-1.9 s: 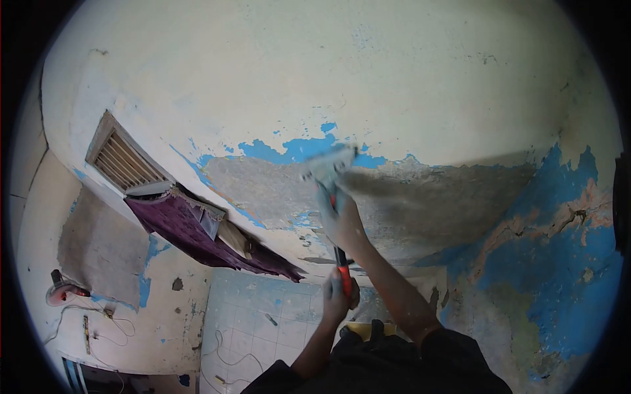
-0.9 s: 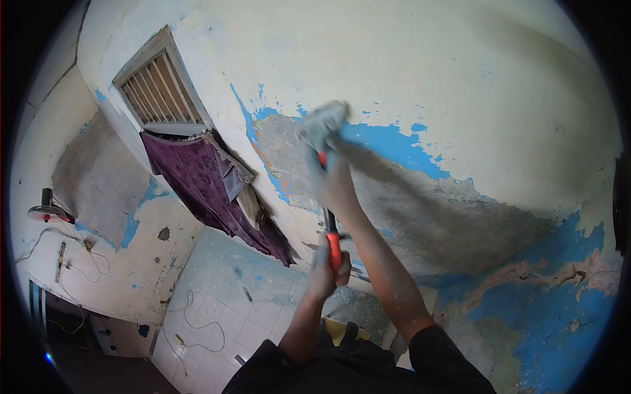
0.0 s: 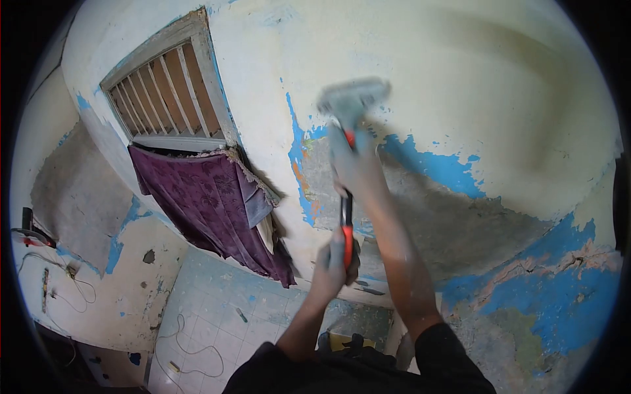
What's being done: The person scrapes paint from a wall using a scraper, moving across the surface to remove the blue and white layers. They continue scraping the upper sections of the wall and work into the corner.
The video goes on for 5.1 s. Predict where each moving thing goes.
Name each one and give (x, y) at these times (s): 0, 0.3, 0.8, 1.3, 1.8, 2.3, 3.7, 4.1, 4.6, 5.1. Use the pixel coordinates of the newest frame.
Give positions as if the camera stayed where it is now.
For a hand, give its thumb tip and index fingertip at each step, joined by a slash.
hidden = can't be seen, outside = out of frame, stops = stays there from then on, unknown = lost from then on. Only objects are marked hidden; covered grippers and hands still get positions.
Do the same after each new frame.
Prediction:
paint scraper with red and black handle: (350, 139) (347, 178) (406, 146) (446, 148) (465, 152) (428, 232) (446, 227) (465, 213) (449, 223) (443, 238)
left hand: (335, 231)/(355, 252) (332, 253)/(347, 273) (362, 235)/(375, 251) (400, 238)/(403, 257) (420, 240)/(420, 259) (403, 288)/(403, 305) (417, 291)/(412, 305) (436, 281)/(432, 298) (428, 283)/(428, 303) (422, 296)/(423, 316)
right hand: (332, 128)/(338, 150) (330, 168)/(333, 186) (387, 132)/(389, 156) (432, 134)/(430, 161) (470, 157)/(450, 179) (432, 234)/(422, 250) (452, 228)/(441, 246) (469, 217)/(456, 238) (452, 221)/(443, 240) (442, 234)/(435, 251)

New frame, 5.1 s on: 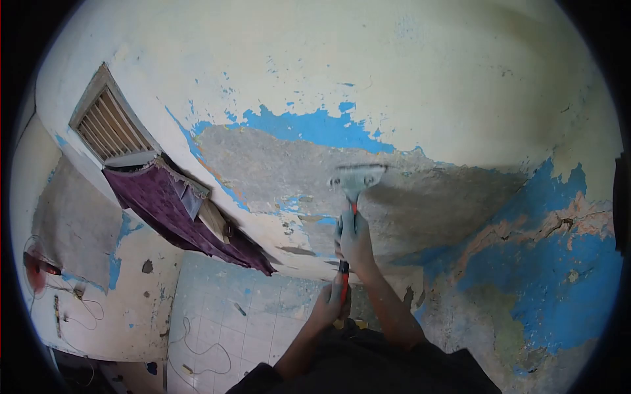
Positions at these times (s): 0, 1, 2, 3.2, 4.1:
paint scraper with red and black handle: (353, 207) (359, 197) (367, 177) (354, 189) (364, 182)
left hand: (338, 274)/(347, 298) (340, 267)/(349, 292) (347, 258)/(360, 285) (314, 271)/(314, 254) (316, 264)/(316, 243)
right hand: (345, 203)/(342, 223) (350, 197)/(348, 221) (361, 175)/(357, 202) (354, 187)/(339, 214) (375, 173)/(350, 199)

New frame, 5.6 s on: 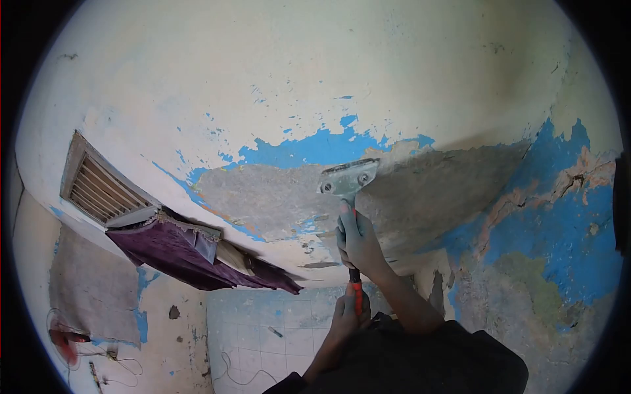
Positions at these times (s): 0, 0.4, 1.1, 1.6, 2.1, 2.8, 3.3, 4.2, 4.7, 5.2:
paint scraper with red and black handle: (350, 207) (348, 202) (331, 189) (332, 211) (329, 207) (352, 211) (364, 204) (378, 199) (367, 200) (348, 204)
left hand: (349, 284)/(362, 308) (344, 282)/(357, 303) (330, 275)/(349, 299) (327, 290)/(344, 309) (324, 283)/(341, 305) (341, 283)/(354, 309) (353, 280)/(367, 306) (371, 275)/(388, 296) (362, 278)/(380, 300) (348, 280)/(369, 300)
right hand: (343, 209)/(343, 232) (342, 206)/(341, 230) (324, 191)/(327, 220) (319, 213)/(321, 239) (317, 201)/(316, 228) (346, 200)/(345, 229) (360, 200)/(359, 228) (372, 193)/(372, 223) (359, 204)/(362, 230) (335, 208)/(341, 230)

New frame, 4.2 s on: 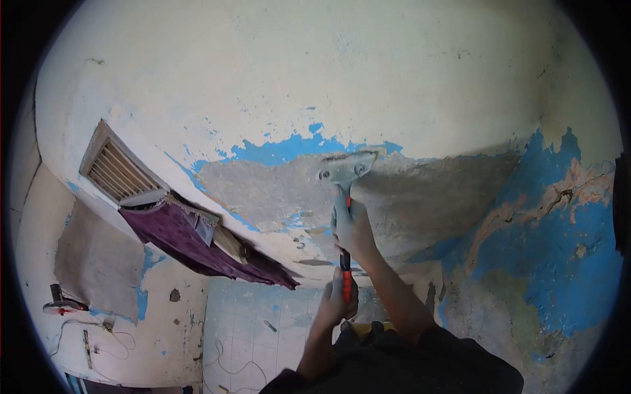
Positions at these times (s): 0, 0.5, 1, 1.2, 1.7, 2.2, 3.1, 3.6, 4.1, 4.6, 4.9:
paint scraper with red and black handle: (347, 199) (337, 199) (321, 201) (312, 198) (295, 202) (287, 210) (278, 185) (278, 209) (273, 207) stops
left hand: (337, 268)/(352, 291) (328, 270)/(344, 294) (316, 270)/(334, 292) (308, 268)/(326, 292) (290, 271)/(306, 295) (284, 271)/(299, 294) (264, 255)/(272, 283) (262, 277)/(281, 280) (250, 279)/(267, 268) (251, 271)/(268, 264) (249, 271)/(266, 271)
right hand: (338, 192)/(338, 220) (326, 201)/(329, 225) (307, 203)/(312, 223) (301, 202)/(306, 221) (279, 204)/(286, 224) (271, 202)/(277, 226) (266, 182)/(265, 210) (267, 204)/(266, 226) (262, 198)/(258, 216) (260, 193)/(257, 213) (259, 193)/(256, 213)

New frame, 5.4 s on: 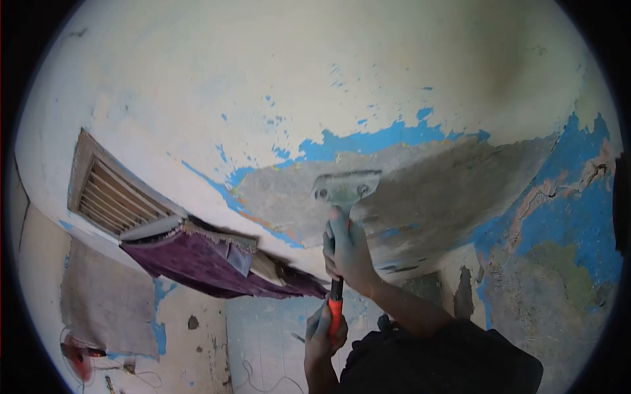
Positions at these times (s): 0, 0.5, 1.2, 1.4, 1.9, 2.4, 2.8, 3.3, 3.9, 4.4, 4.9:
paint scraper with red and black handle: (345, 219) (335, 217) (340, 209) (348, 214) (375, 199) (371, 213) (347, 229) (325, 212) (319, 224) (313, 204) (294, 188)
left hand: (323, 309)/(339, 303) (313, 307)/(332, 308) (314, 304)/(334, 306) (322, 301)/(340, 294) (340, 288)/(350, 273) (341, 295)/(355, 301) (341, 309)/(356, 301) (325, 305)/(341, 291) (315, 305)/(332, 293) (315, 300)/(334, 293) (304, 291)/(326, 298)
right hand: (334, 207)/(332, 232) (324, 204)/(322, 231) (337, 189)/(332, 217) (340, 207)/(335, 231) (372, 192)/(361, 219) (362, 204)/(360, 230) (338, 223)/(339, 246) (316, 209)/(316, 237) (305, 212)/(307, 236) (297, 202)/(307, 228) (277, 182)/(289, 216)

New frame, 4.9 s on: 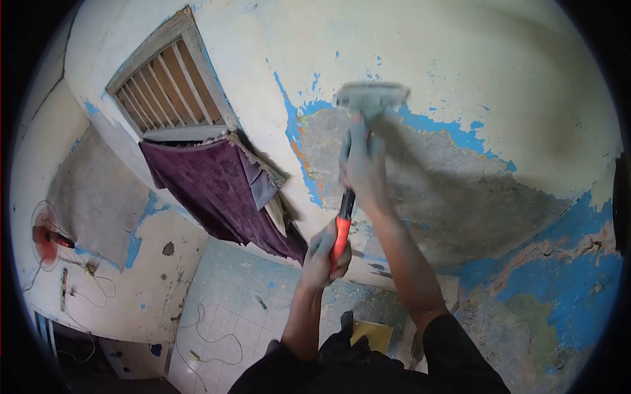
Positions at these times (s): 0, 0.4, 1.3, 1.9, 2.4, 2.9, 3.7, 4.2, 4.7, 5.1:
paint scraper with red and black handle: (364, 133) (358, 167) (343, 150) (333, 134) (329, 154) (326, 143) (360, 196) (407, 194) (468, 198) (483, 207)
left hand: (327, 229)/(341, 244) (323, 243)/(337, 256) (305, 232)/(320, 250) (298, 217)/(315, 235) (301, 231)/(316, 252) (305, 229)/(323, 245) (335, 267)/(342, 257) (360, 260)/(361, 244) (408, 264)/(412, 242) (430, 271)/(430, 250)
right hand: (357, 120)/(352, 152) (350, 150)/(346, 180) (335, 132)/(331, 162) (323, 114)/(321, 147) (314, 136)/(313, 167) (311, 128)/(315, 157) (354, 184)/(348, 207) (418, 193)/(394, 202) (476, 198)/(456, 202) (490, 206)/(474, 209)

